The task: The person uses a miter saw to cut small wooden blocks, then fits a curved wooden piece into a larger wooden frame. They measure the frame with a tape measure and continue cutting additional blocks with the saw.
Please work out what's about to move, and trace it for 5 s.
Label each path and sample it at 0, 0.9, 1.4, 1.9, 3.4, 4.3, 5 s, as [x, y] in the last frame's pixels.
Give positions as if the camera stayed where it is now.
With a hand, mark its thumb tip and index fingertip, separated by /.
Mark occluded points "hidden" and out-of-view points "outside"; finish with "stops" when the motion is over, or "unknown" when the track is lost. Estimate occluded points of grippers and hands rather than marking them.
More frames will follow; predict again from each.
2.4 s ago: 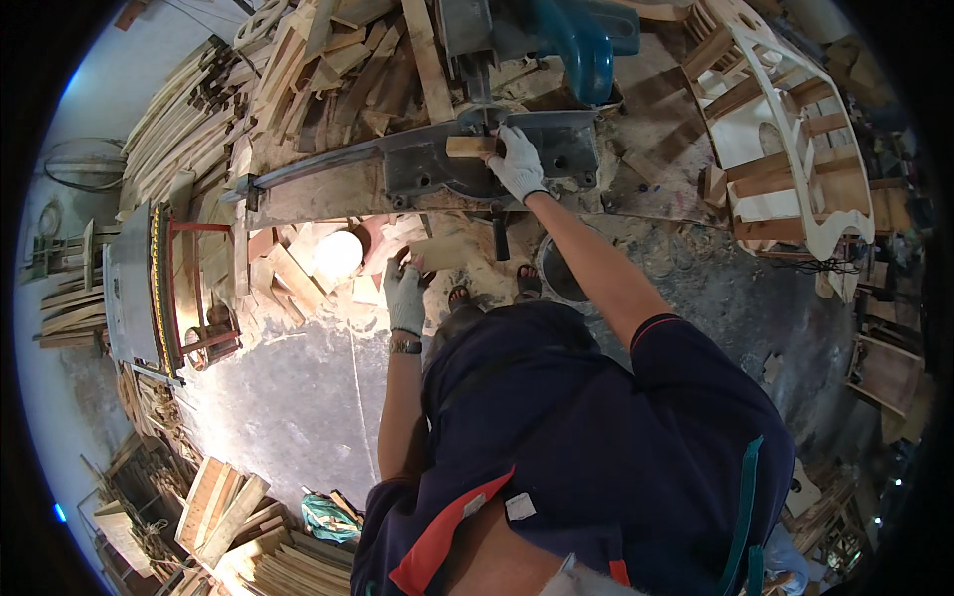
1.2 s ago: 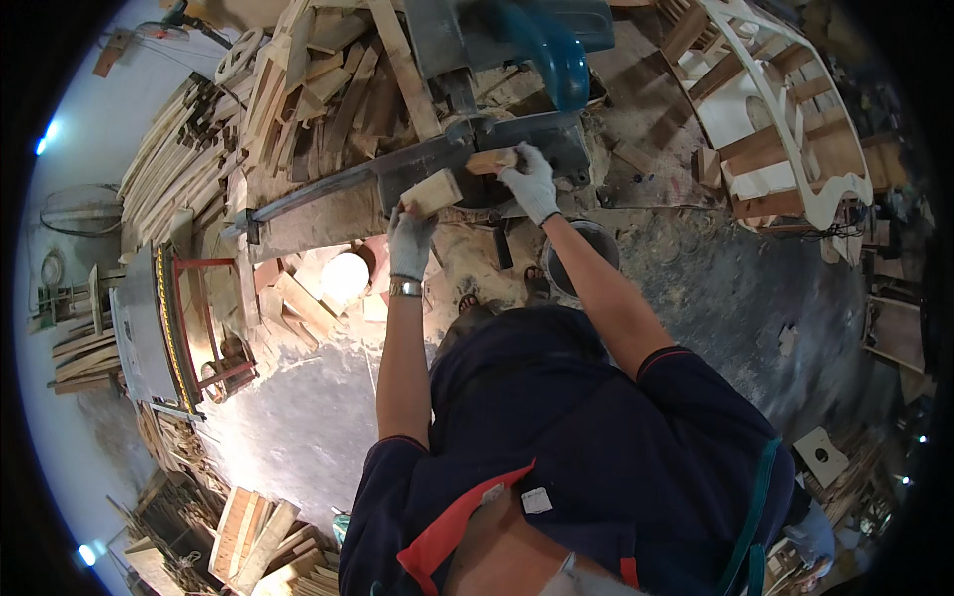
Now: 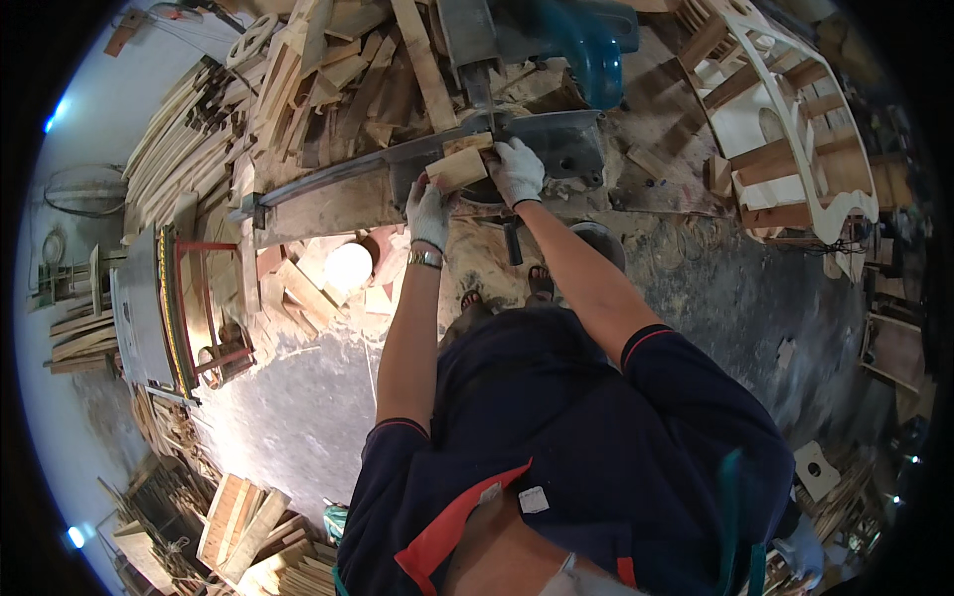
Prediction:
small pale wooden block: [456, 170] [461, 150] [457, 149] [482, 227] [505, 238] [507, 234] [500, 230]
left hand: [433, 177]/[430, 171] [449, 152]/[445, 151] [440, 151]/[438, 148] [467, 212]/[463, 204] [473, 233]/[469, 222] [476, 235]/[469, 225] [466, 221]/[461, 215]
right hand: [491, 159]/[496, 149] [487, 164]/[490, 147] [486, 161]/[492, 146] [481, 252]/[489, 215] [535, 247]/[500, 258] [534, 238]/[503, 251] [529, 235]/[496, 246]

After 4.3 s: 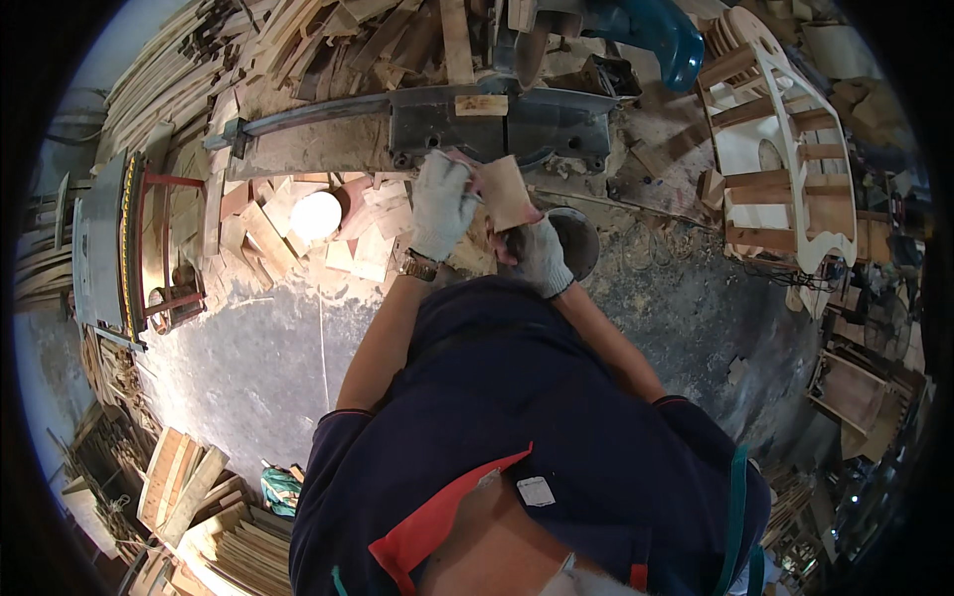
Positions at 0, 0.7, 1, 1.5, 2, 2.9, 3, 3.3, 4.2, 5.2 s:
small pale wooden block: [505, 192] [500, 186] [502, 186] [500, 189] [504, 189] [486, 105] [486, 105] [491, 100] [489, 101] [462, 105]
left hand: [472, 187]/[468, 177] [467, 171]/[463, 164] [471, 183]/[462, 177] [472, 175]/[464, 166] [462, 161]/[474, 166] [469, 113]/[459, 109] [470, 111]/[459, 109] [475, 103]/[465, 112] [474, 100]/[462, 105] [443, 100]/[438, 108]
right hand: [532, 201]/[495, 209] [530, 196]/[489, 204] [522, 197]/[493, 205] [524, 199]/[490, 211] [537, 196]/[492, 203] [506, 114]/[508, 107] [506, 111]/[508, 106] [509, 107]/[514, 105] [504, 106]/[513, 101] [584, 110]/[579, 99]

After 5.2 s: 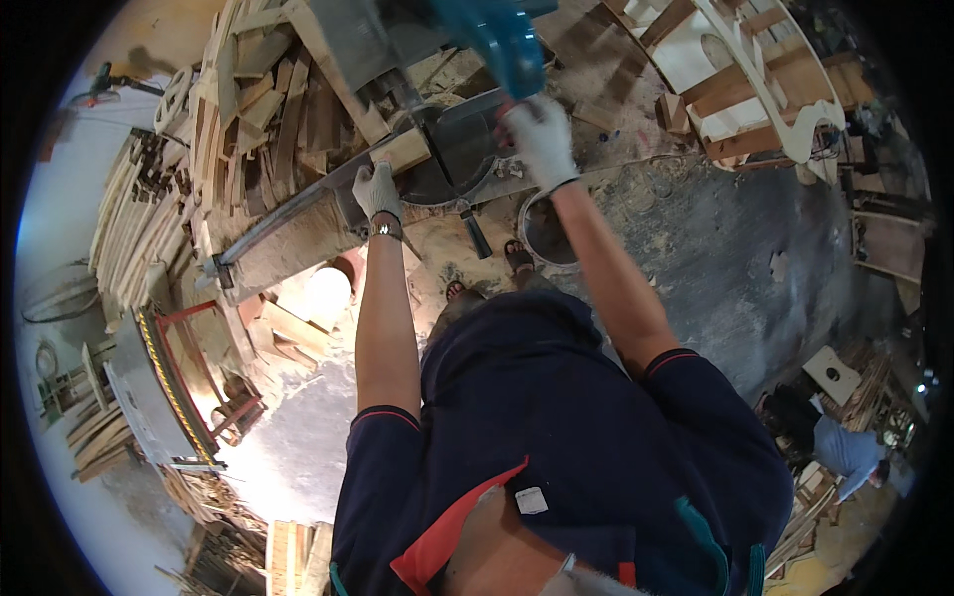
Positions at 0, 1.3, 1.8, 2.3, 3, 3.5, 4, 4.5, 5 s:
small pale wooden block: [401, 152] [432, 135] [433, 133] [434, 135] [437, 138] [423, 136] [379, 276] [393, 296] [575, 134]
small brownish wooden block: [408, 148] [408, 148] [408, 148] [408, 148] [408, 148] [408, 148] [408, 148] [447, 161] [675, 175]
miter saw head with teal handle: [440, 33] [483, 104] [484, 103] [480, 108] [493, 116] [451, 85] [438, 20] stops
left hand: [382, 156]/[381, 166] [407, 142]/[403, 151] [408, 142]/[405, 151] [410, 140]/[407, 149] [412, 144]/[410, 154] [404, 141]/[402, 147] [364, 294]/[358, 283] [376, 311]/[373, 304] [554, 143]/[549, 138]
right hand: [508, 111]/[499, 101] [536, 176]/[549, 143] [536, 177]/[552, 135] [534, 182]/[544, 156] [533, 204]/[541, 175] [510, 108]/[520, 88] [485, 124]/[486, 115] [457, 168]/[468, 148] [663, 185]/[659, 194]

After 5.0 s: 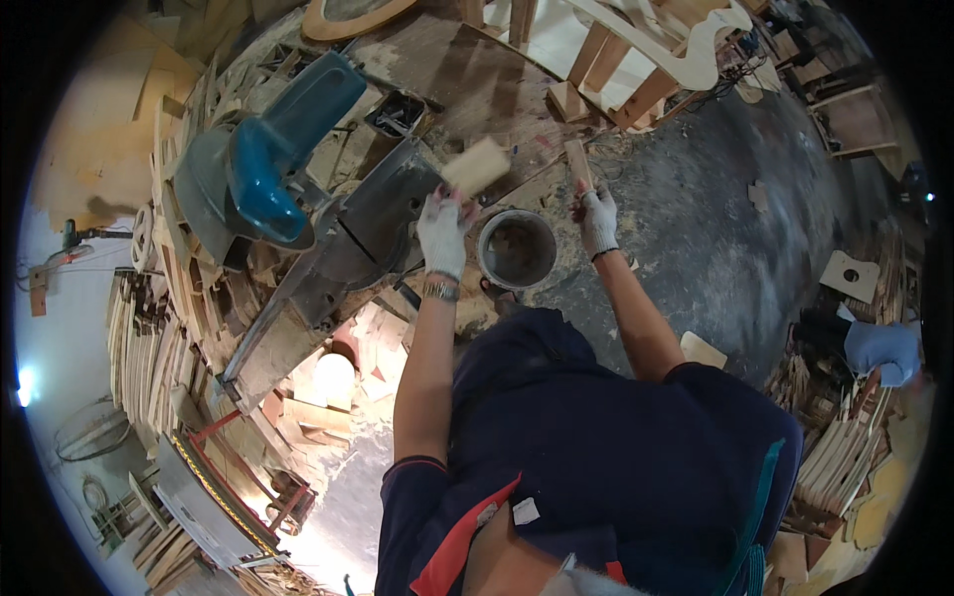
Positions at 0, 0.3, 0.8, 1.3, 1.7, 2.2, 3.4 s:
small pale wooden block: [475, 168] [521, 92] stops
small brownish wooden block: [578, 167] [496, 214] [395, 352] [361, 349] [353, 297] [333, 243] [331, 242]
small wooden block: [490, 144] [490, 144] [479, 131] [340, 244] [340, 241] hidden hidden
left hand: [450, 190]/[449, 186] [482, 205]/[479, 207] [381, 358]/[376, 350] [355, 351]/[357, 347] [341, 301]/[343, 298] [320, 244]/[327, 250] [322, 243]/[326, 265]
right hand: [581, 178]/[582, 188] [516, 231]/[520, 213] [490, 146]/[500, 133] [360, 236]/[356, 219] [365, 226]/[365, 212] [364, 232]/[362, 222] [369, 236]/[361, 228]

